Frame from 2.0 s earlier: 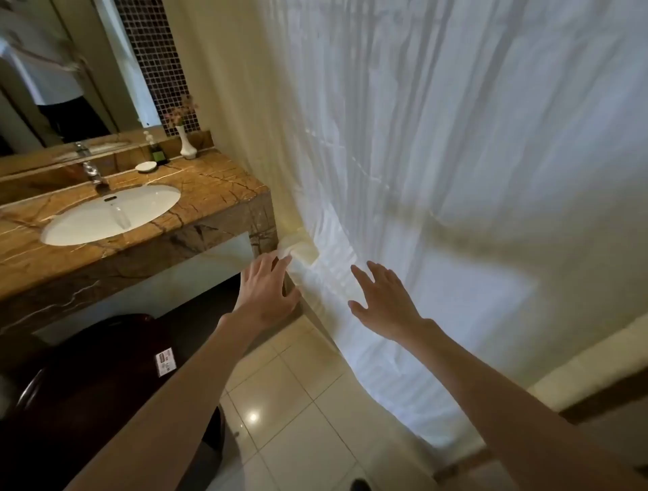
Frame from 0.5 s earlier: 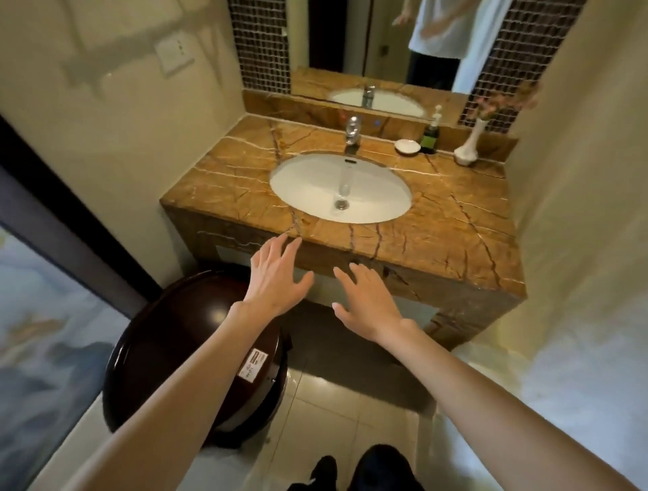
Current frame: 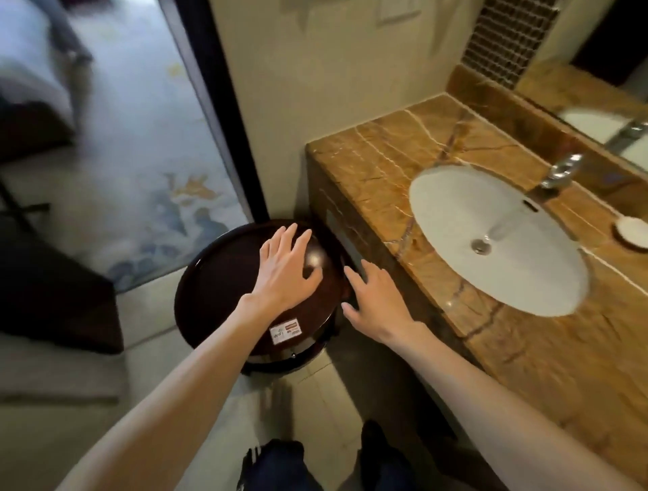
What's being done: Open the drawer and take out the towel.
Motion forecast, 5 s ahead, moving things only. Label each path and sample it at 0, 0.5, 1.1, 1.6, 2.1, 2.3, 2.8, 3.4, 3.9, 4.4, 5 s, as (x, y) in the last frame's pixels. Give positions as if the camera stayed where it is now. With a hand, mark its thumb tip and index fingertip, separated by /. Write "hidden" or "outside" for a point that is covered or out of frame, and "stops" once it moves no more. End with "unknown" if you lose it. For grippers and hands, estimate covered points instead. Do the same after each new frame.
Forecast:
dark wooden drawer with metal knob: (292, 351) (292, 351) (292, 351) (292, 351) (291, 350) (292, 348) (291, 350) (296, 366) (302, 376) (302, 379) (299, 386)
left hand: (319, 266)/(306, 228) (283, 312)/(261, 283) (277, 340)/(262, 314) (288, 341)/(278, 323) (284, 343)/(279, 329) (284, 345)/(280, 330) (285, 351)/(281, 338) (284, 355)/(282, 340) (285, 356)/(281, 340) (287, 360)/(281, 341) (287, 387)/(280, 364)
right hand: (340, 302)/(346, 262) (317, 329)/(308, 291) (303, 344)/(296, 314) (312, 368)/(302, 351) (297, 365)/(287, 356) (296, 360)/(289, 355) (298, 363)/(293, 361) (312, 392)/(303, 388) (330, 422)/(321, 416) (313, 426)/(311, 421) (312, 385)/(297, 369)

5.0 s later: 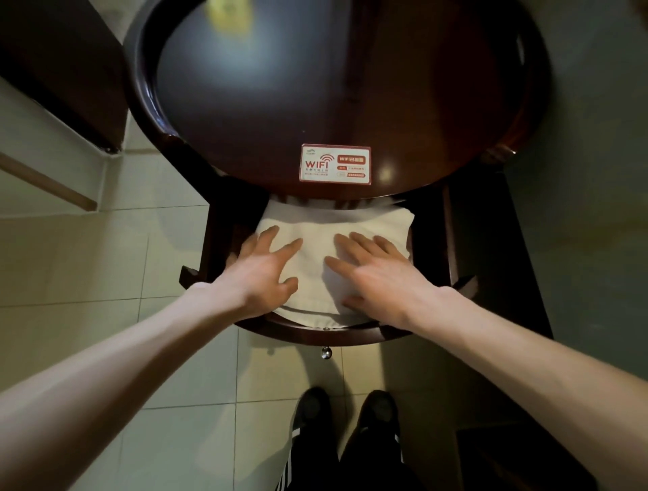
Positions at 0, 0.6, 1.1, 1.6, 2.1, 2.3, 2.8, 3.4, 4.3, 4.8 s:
white folded towel: (329, 261) (330, 260) (329, 261) (328, 261) (329, 264) (330, 272) (328, 280) (337, 277) (372, 232) (396, 47)
left hand: (296, 277)/(300, 232) (289, 238)/(274, 253) (286, 250)/(269, 243) (282, 257)/(254, 240) (294, 281)/(259, 258) (293, 292)/(260, 272) (290, 304)/(266, 275) (283, 323)/(291, 265) (338, 209)/(355, 163) outside
right hand: (345, 297)/(327, 255) (369, 288)/(337, 268) (295, 249)/(269, 224) (274, 248)/(250, 231) (277, 256)/(262, 250) (269, 257)/(261, 260) (278, 263)/(270, 267) (319, 282)/(312, 268) (415, 208)/(393, 184) outside

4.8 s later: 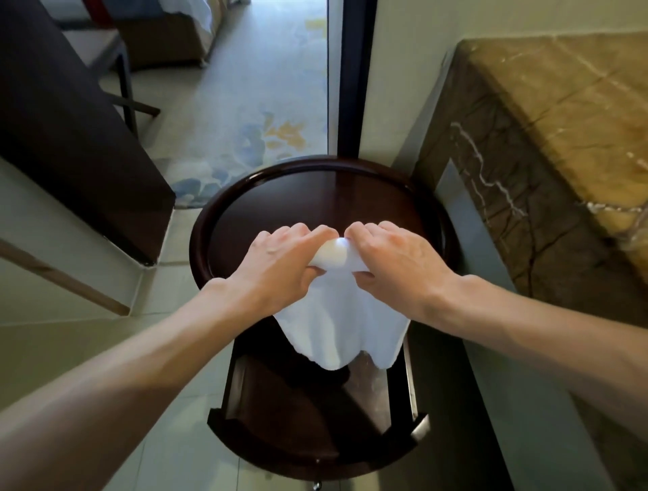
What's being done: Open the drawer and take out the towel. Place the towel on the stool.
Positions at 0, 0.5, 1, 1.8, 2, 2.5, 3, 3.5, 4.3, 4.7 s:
dark wooden drawer with metal knob: (319, 400) (319, 400) (319, 400) (319, 400) (319, 400) (319, 400) (319, 400) (317, 402) (320, 380) (325, 354)
white folded towel: (339, 299) (339, 209) (341, 262) stops
left hand: (321, 262)/(335, 236) (314, 212)/(326, 178) (327, 307)/(339, 257) (354, 295)/(356, 263) (352, 283)/(354, 252) stops
right hand: (356, 266)/(349, 241) (368, 196)/(359, 183) (365, 281)/(356, 273) (351, 318)/(366, 270) (349, 304)/(364, 259) (355, 346)/(358, 302) (336, 449)/(333, 408) (331, 476)/(332, 429) (333, 426)/(332, 383) (336, 374)/(333, 327)

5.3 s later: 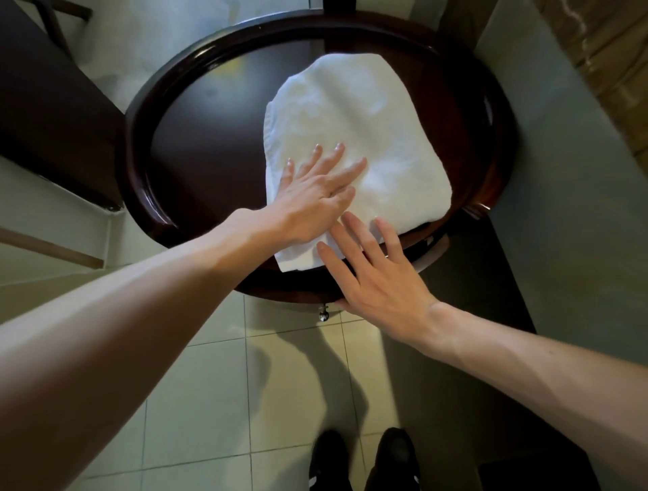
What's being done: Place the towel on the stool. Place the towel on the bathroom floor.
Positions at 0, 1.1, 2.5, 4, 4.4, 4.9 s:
white folded towel: (352, 157) (352, 157) (332, 190) hidden hidden hidden
left hand: (349, 181)/(366, 155) (370, 227)/(348, 165) (278, 221)/(312, 135) unknown
right hand: (346, 285)/(331, 234) (390, 240)/(382, 175) (421, 153)/(386, 112) unknown

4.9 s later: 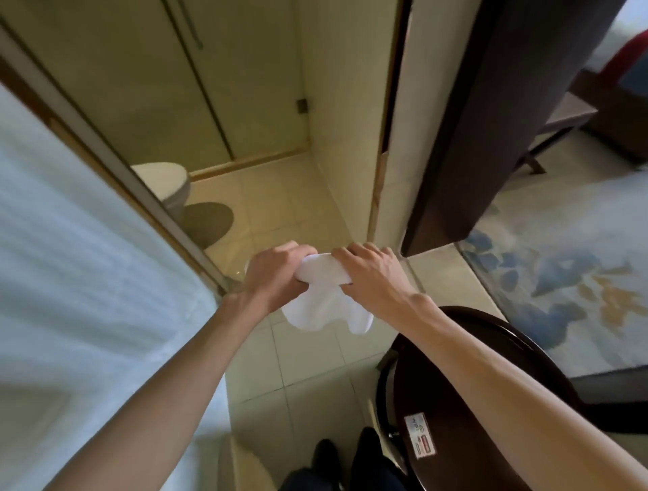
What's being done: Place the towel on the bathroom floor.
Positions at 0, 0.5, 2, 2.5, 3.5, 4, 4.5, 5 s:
white folded towel: (322, 294) (281, 294) (242, 155) (227, 104) (216, 54) (203, 48) (212, 62) (230, 102)
left hand: (305, 275)/(314, 261) (261, 282)/(268, 259) (226, 147)/(233, 130) (213, 96)/(217, 83) (204, 51)/(206, 41) (194, 47)/(197, 39) (205, 63)/(207, 56) (223, 106)/(224, 98)
right hand: (347, 281)/(337, 259) (304, 276)/(290, 255) (256, 141)/(246, 128) (237, 91)/(230, 80) (220, 44)/(215, 38) (207, 40)/(202, 35) (216, 56)/(212, 53) (236, 100)/(231, 96)

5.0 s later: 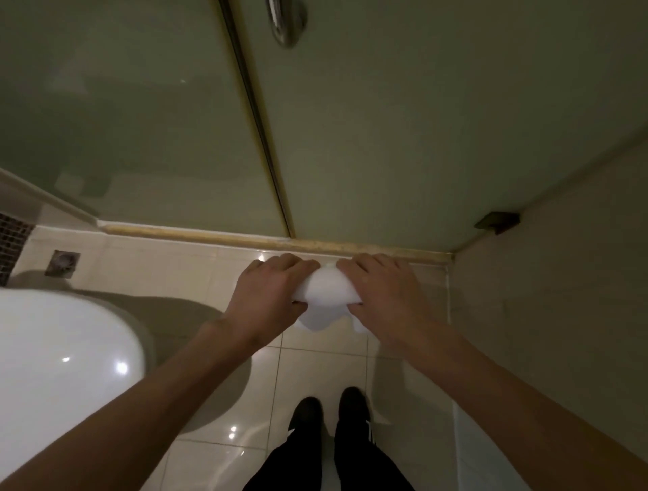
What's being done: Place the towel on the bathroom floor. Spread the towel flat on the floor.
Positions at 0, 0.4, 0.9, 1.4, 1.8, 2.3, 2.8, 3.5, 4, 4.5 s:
white folded towel: (328, 296) (330, 297) (330, 278) (328, 289) (328, 302) (329, 310) (329, 310) (331, 314) (329, 314) (321, 315)
left hand: (296, 304)/(313, 269) (313, 297)/(325, 274) (321, 282)/(324, 265) (317, 306)/(323, 284) (324, 329)/(331, 304) (334, 333)/(336, 307) (336, 334)/(337, 310) (346, 311)/(364, 304) (334, 304)/(340, 301) (306, 295)/(301, 290)
right hand: (350, 298)/(338, 263) (346, 297)/(338, 275) (344, 281)/(337, 264) (339, 303)/(334, 287) (346, 338)/(344, 318) (330, 334)/(335, 309) (334, 336)/(339, 311) (348, 336)/(353, 323) (346, 336)/(348, 319) (343, 310)/(340, 298)

